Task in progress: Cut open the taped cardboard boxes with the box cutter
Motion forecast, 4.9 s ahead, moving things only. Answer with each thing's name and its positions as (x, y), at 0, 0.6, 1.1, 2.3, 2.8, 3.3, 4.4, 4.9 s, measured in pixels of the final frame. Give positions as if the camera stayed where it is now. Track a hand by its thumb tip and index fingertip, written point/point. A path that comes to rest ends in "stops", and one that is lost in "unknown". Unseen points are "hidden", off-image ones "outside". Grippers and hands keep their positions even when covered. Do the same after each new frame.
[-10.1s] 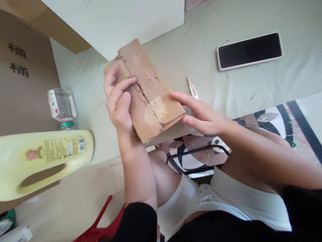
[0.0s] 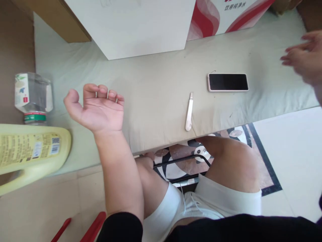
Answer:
left hand: (67, 89)/(90, 92) (43, 109)/(73, 112) (112, 111)/(118, 118) (63, 117)/(85, 121) (112, 120)/(123, 132) (173, 160)/(180, 169) (92, 104)/(105, 110) (30, 146)/(38, 136)
right hand: (284, 53)/(293, 42) (199, 113)/(198, 107) (198, 113)/(195, 110) outside unknown

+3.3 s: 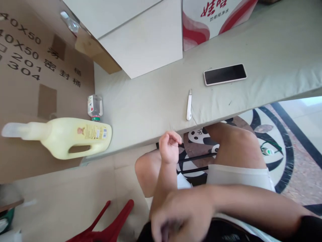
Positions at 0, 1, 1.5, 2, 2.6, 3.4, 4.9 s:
brown cardboard box with torn flaps: hidden hidden (118, 102) (169, 99) (171, 104) (172, 102) (168, 103)
left hand: (168, 132)/(176, 142) (123, 106)/(130, 109) (98, 128)/(101, 124) (121, 112)/(139, 105) (145, 100)/(140, 97) (147, 101)/(147, 96) (136, 107)/(139, 98)

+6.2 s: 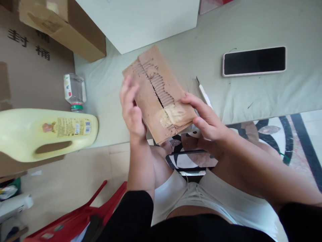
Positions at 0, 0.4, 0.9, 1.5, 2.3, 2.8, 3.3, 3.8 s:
brown cardboard box with torn flaps: (160, 94) (159, 94) (160, 94) (158, 94) (163, 97) (165, 96) (158, 95) (149, 85)
white box cutter: (205, 95) (204, 95) (215, 105) (203, 140) (206, 155) (217, 160) (244, 122) (192, 90)
left hand: (136, 104)/(142, 83) (146, 107)/(154, 97) (146, 105)/(156, 96) (147, 103)/(157, 96) (150, 108)/(160, 99) (151, 110)/(160, 97) (137, 104)/(144, 96) (111, 96)/(125, 97)
right hand: (191, 123)/(179, 102) (204, 104)/(206, 94) (211, 105)/(204, 88) (184, 133)/(180, 120) (188, 139)/(182, 137) (190, 139)/(185, 138) (223, 117)/(217, 105) (195, 103)/(189, 95)

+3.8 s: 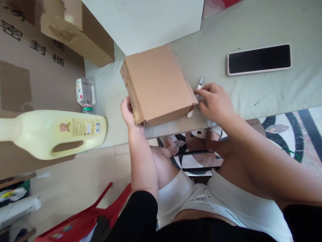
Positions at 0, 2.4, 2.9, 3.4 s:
brown cardboard box with torn flaps: (157, 85) (157, 87) (162, 85) (160, 73)
right hand: (202, 101)/(195, 94) (222, 69)/(211, 77) (208, 74)/(211, 88) (198, 86)/(201, 94)

